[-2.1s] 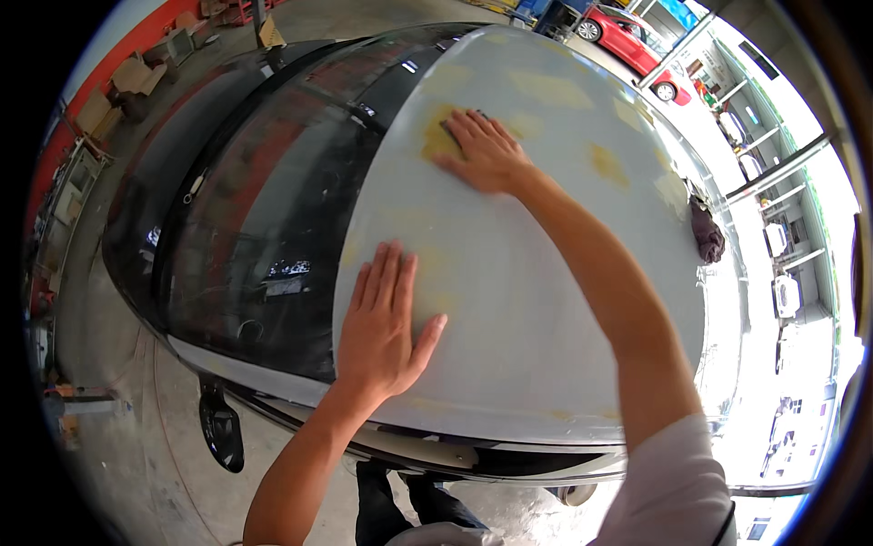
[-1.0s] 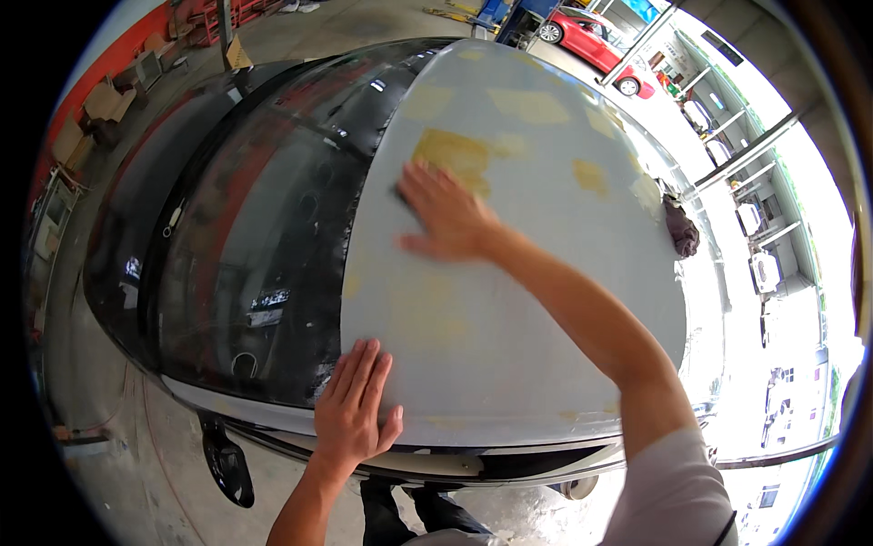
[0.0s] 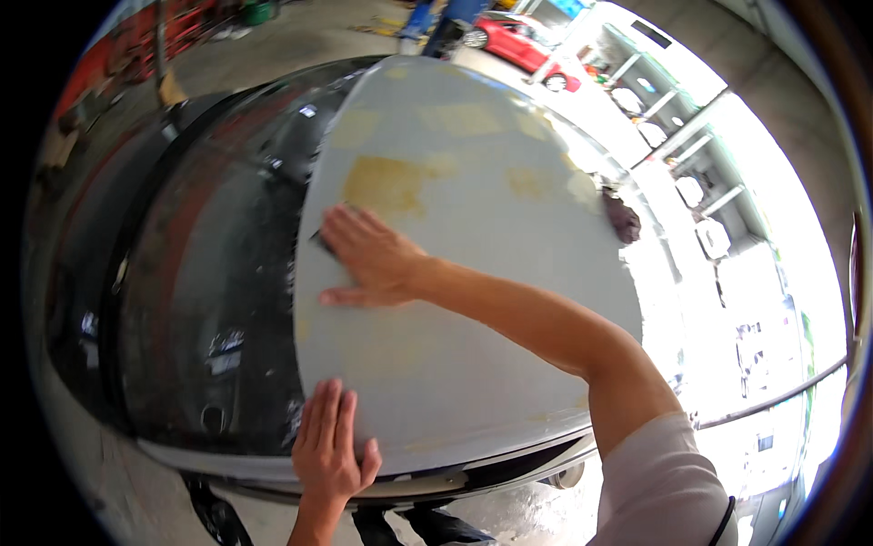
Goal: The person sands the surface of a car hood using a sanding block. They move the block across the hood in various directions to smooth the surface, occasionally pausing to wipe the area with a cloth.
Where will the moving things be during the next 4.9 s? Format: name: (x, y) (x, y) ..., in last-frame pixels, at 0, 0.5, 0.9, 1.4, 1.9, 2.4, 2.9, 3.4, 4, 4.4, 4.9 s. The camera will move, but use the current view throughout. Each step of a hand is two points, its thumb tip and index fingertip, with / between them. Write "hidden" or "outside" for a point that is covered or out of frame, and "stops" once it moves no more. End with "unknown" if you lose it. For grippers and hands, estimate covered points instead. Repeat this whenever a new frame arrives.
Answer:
dark folded sandpaper pad: (349, 246) (343, 243) (364, 301) (380, 274) (379, 235) (458, 348) (406, 369) (359, 318) (354, 353) (413, 285) (425, 282)
left hand: (366, 441)/(347, 394) (370, 440)/(353, 390) (374, 437)/(355, 389) (380, 438)/(363, 393) (386, 437)/(369, 391) (371, 437)/(349, 397) (355, 434)/(337, 396) (370, 428)/(353, 394) (361, 431)/(340, 397) (380, 417)/(341, 373) (385, 305)/(344, 257)
right hand: (323, 297)/(328, 228) (323, 302)/(316, 231) (356, 372)/(338, 290) (367, 318)/(361, 249) (357, 270)/(366, 206) (449, 412)/(425, 347) (405, 412)/(377, 371) (350, 344)/(329, 305) (341, 382)/(322, 345) (412, 295)/(392, 267) (425, 287)/(431, 251)

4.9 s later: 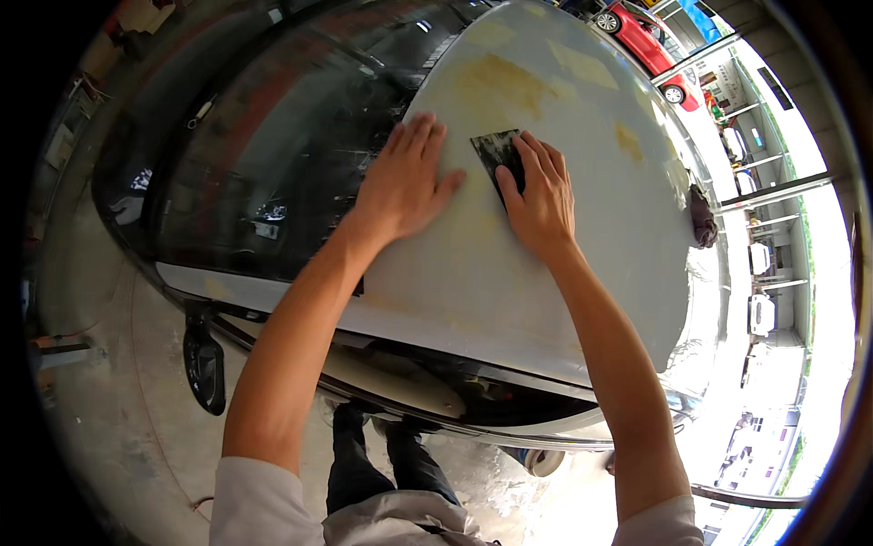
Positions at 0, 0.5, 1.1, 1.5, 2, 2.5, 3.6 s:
dark folded sandpaper pad: (505, 167) (502, 169) (545, 151) (546, 217) (514, 163) (516, 131) (459, 163)
left hand: (459, 174)/(433, 119) (433, 292)/(435, 243) (426, 290)/(433, 244) (425, 284)/(434, 238) (328, 283)/(322, 244) (327, 269)/(316, 263) (321, 241)/(318, 263)
right hand: (504, 169)/(520, 140) (493, 163)/(519, 140) (571, 160)/(580, 153) (545, 219)/(536, 189) (483, 207)/(483, 145) (461, 131)/(484, 96) (424, 193)/(432, 136)

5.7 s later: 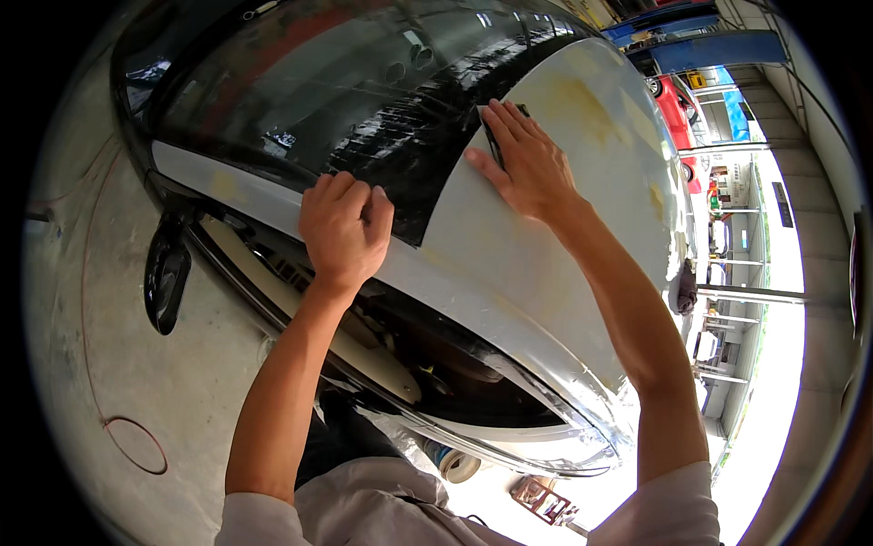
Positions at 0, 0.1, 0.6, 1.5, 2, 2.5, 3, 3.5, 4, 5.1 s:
dark folded sandpaper pad: (510, 139) (495, 149) (499, 223) (513, 160) (572, 287) (630, 336) (615, 372) (607, 341) (609, 360) (606, 346)
left hand: (372, 189)/(360, 214) (369, 190)/(357, 213) (363, 189)/(351, 213) (358, 183)/(343, 205) (333, 178)/(318, 193) (295, 143)/(285, 139) (532, 255)/(543, 194) (536, 260)/(548, 201) (538, 265)/(549, 207) (534, 255)/(549, 203)
right hand: (455, 173)/(484, 117) (441, 188)/(470, 127) (468, 283)/(482, 199) (492, 194)/(490, 146) (550, 320)/(543, 288) (612, 345)/(620, 322) (587, 396)/(594, 365) (572, 384)/(591, 337) (585, 334)/(600, 304) (573, 337)/(595, 288)

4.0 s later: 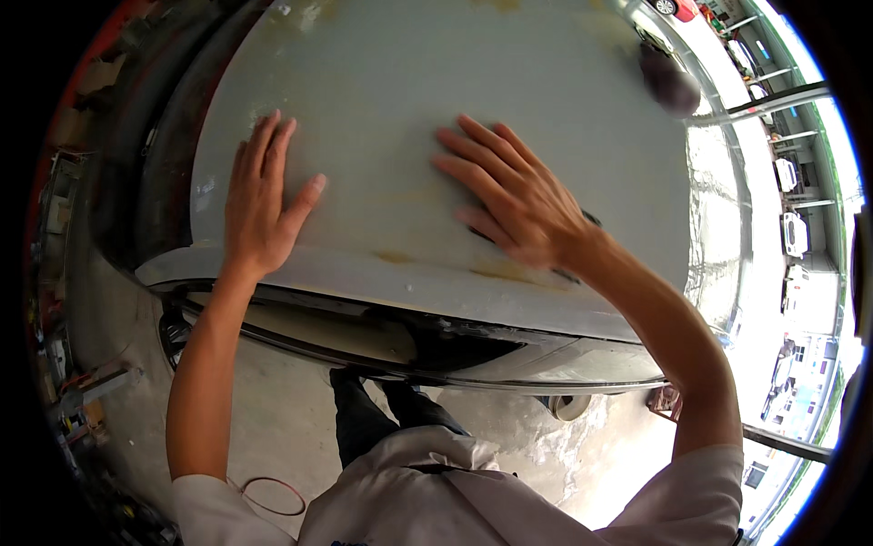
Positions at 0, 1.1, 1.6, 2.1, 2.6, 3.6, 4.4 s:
dark folded sandpaper pad: (535, 232) (497, 214) (505, 224) (558, 225) (497, 211) (444, 203) (668, 254)
left hand: (317, 177)/(290, 118) (303, 172)/(284, 118) (305, 172)/(282, 120) (303, 174)/(284, 122) (296, 175)/(281, 127) (278, 160)/(280, 121) (473, 291)/(522, 278)
right hand: (464, 212)/(448, 162) (394, 230)/(381, 150) (402, 240)/(388, 159) (461, 253)/(439, 162) (391, 253)/(367, 158) (338, 250)/(312, 161) (655, 261)/(678, 225)

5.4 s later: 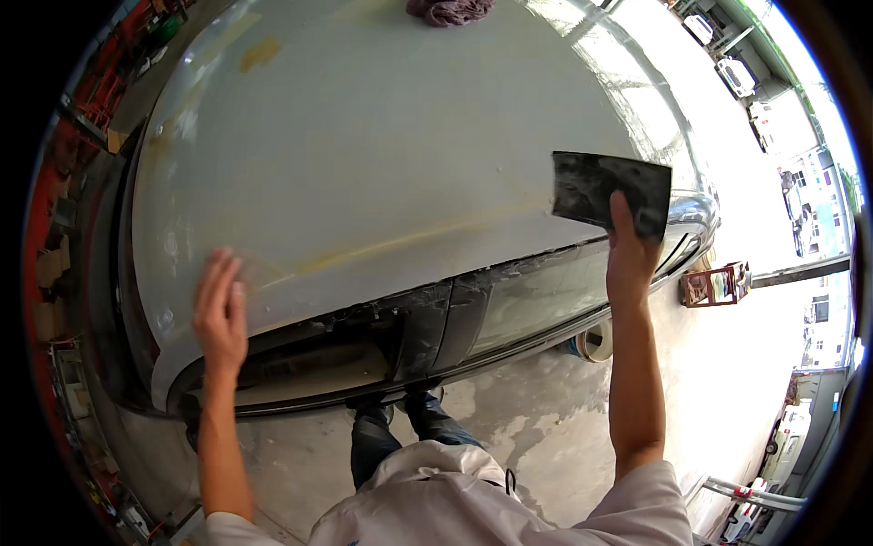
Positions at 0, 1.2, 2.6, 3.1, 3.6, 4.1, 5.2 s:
dark folded sandpaper pad: (610, 194) (327, 303) (279, 326) (310, 307) (284, 310) (603, 164) (354, 232)
left hand: (228, 286)/(230, 261) (175, 329)/(163, 295) (180, 329)/(165, 296) (175, 331)/(165, 296) (175, 326)/(166, 296) (461, 268)/(475, 234) (163, 312)/(159, 293)
right hand: (602, 199)/(602, 179) (351, 333)/(307, 292) (295, 347)/(257, 310) (326, 336)/(291, 295) (310, 339)/(277, 292) (610, 162)/(605, 162) (324, 269)/(339, 239)

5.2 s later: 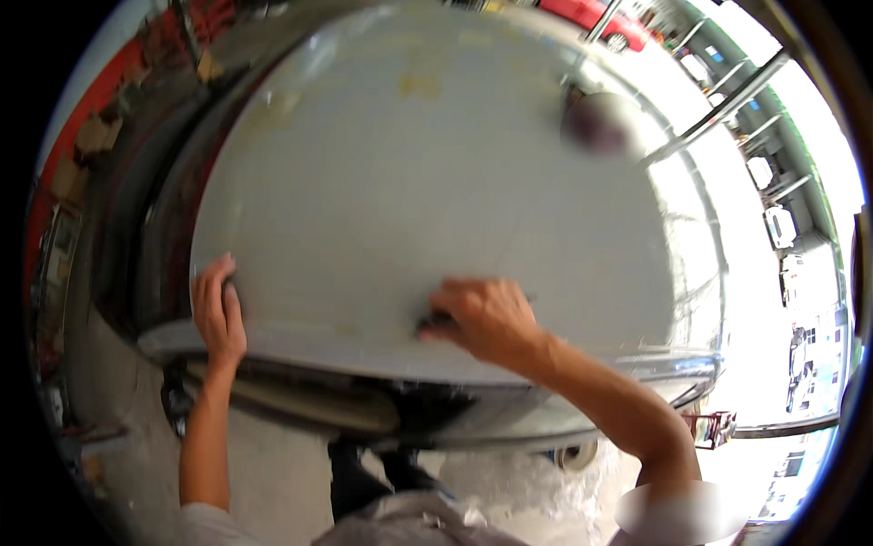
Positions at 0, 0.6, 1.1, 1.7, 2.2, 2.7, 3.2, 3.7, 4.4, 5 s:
dark folded sandpaper pad: (468, 315) (507, 306) (438, 313) (405, 315) (446, 327) (434, 310) (377, 334) (435, 342) (370, 331) (371, 323)
left hand: (224, 291)/(226, 268) (239, 293)/(236, 269) (242, 299)/(240, 275) (240, 302)/(236, 276) (241, 301)/(237, 278) (240, 302)/(238, 278) (238, 301)/(238, 275) (240, 300)/(238, 277) (238, 299)/(238, 276) (231, 292)/(230, 271)
right hand: (430, 336)/(450, 315) (457, 331)/(475, 306) (389, 339)/(405, 317) (373, 336)/(388, 319) (408, 339)/(425, 321) (415, 326)/(425, 300) (359, 338)/(360, 334) (415, 343)/(414, 341) (347, 337)/(334, 334) (343, 334)/(331, 331)

